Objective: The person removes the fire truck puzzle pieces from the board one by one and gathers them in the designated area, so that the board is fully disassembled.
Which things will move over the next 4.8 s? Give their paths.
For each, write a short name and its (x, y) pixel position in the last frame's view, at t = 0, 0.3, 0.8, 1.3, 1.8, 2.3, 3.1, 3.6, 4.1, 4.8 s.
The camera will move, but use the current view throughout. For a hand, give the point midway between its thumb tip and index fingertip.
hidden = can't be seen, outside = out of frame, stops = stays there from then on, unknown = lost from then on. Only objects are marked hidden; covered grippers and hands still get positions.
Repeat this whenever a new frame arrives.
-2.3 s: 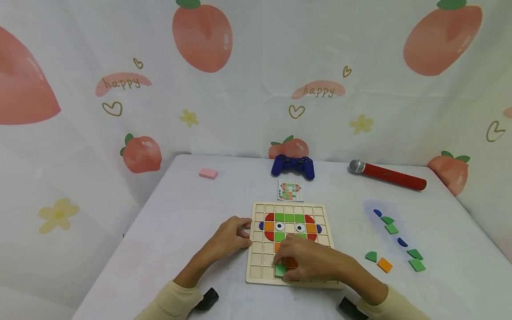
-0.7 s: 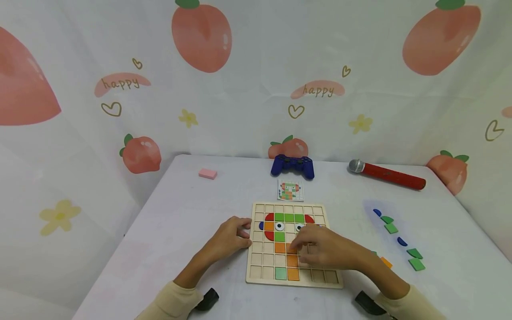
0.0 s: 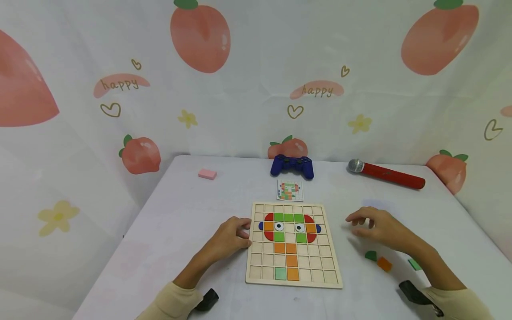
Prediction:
green square tile: (390, 228) (390, 228) (390, 228) (390, 229) (390, 228) (387, 229) (343, 232) (314, 238) (292, 249) (280, 259)
right hand: (348, 229) (367, 225) (385, 225) (389, 229) (388, 229) (385, 230) (341, 236) (310, 242) (287, 253) (275, 264)

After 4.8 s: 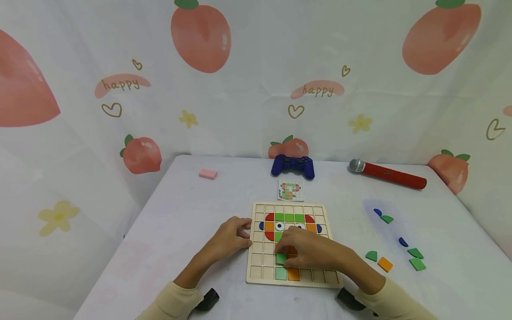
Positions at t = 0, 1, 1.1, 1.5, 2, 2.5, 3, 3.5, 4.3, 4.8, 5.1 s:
green quarter-circle tile: (372, 256) (372, 256) (372, 256) (372, 256) (372, 256) (372, 256) (372, 256) (372, 254) (368, 253) (350, 247) (332, 249)
right hand: (275, 264) (276, 263) (278, 262) (295, 257) (327, 251) (355, 253) (367, 256) (367, 256) (364, 257) (346, 253) (328, 253)

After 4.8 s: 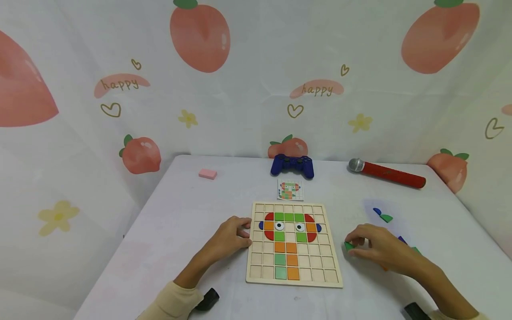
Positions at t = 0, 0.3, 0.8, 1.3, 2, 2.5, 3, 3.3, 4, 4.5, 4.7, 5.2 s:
green quarter-circle tile: (350, 246) (332, 248) (310, 255) (302, 258) (302, 260) stops
right hand: (346, 253) (328, 252) (305, 261) (298, 263) (298, 265) (298, 266) (307, 261) (326, 254) (381, 251) (404, 256) (409, 260) (417, 265)

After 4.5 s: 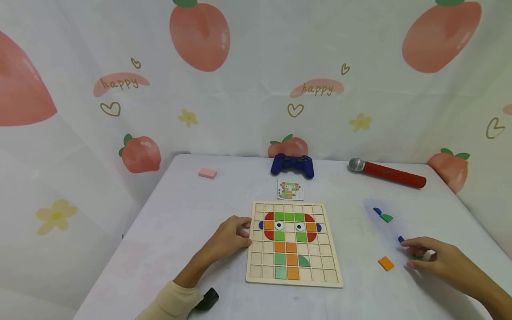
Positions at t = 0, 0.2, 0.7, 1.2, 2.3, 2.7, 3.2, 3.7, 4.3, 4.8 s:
green square tile: (415, 260) (415, 260) (421, 265) (420, 264) (346, 242) (314, 246) (287, 251) (271, 256) (268, 259) (268, 259)
right hand: (404, 256) (409, 260) (417, 265) (416, 267) (342, 248) (309, 251) (282, 256) (267, 261) stops

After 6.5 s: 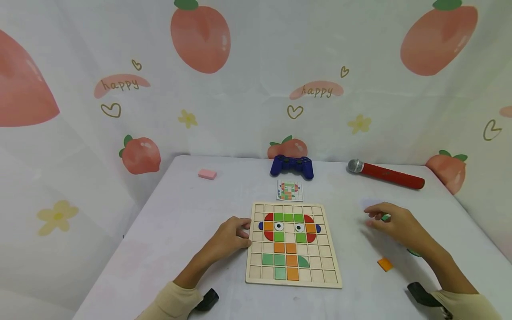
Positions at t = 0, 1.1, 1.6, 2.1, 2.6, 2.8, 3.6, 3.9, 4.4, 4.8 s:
green quarter-circle tile: (386, 218) (384, 217) (385, 219) (360, 219) (322, 223) (307, 227) (278, 238) (270, 244) (269, 248) (268, 248)
right hand: (365, 221) (385, 222) (386, 223) (359, 224) (320, 226) (305, 231) (274, 242) (267, 249) stops

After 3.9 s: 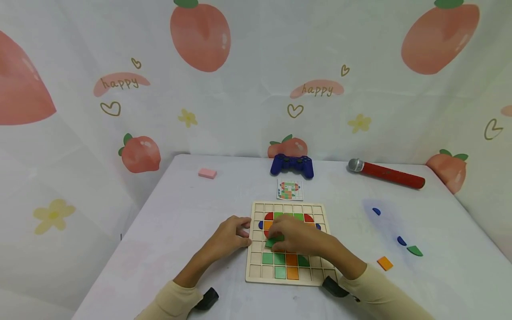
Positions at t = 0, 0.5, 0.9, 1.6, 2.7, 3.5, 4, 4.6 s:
orange square tile: (385, 263) (385, 263) (385, 263) (385, 263) (385, 263) (385, 263) (385, 261) (366, 254)
right hand: (266, 248) (265, 251) (265, 252) (285, 244) (367, 254) (382, 264) (384, 264) (363, 260)

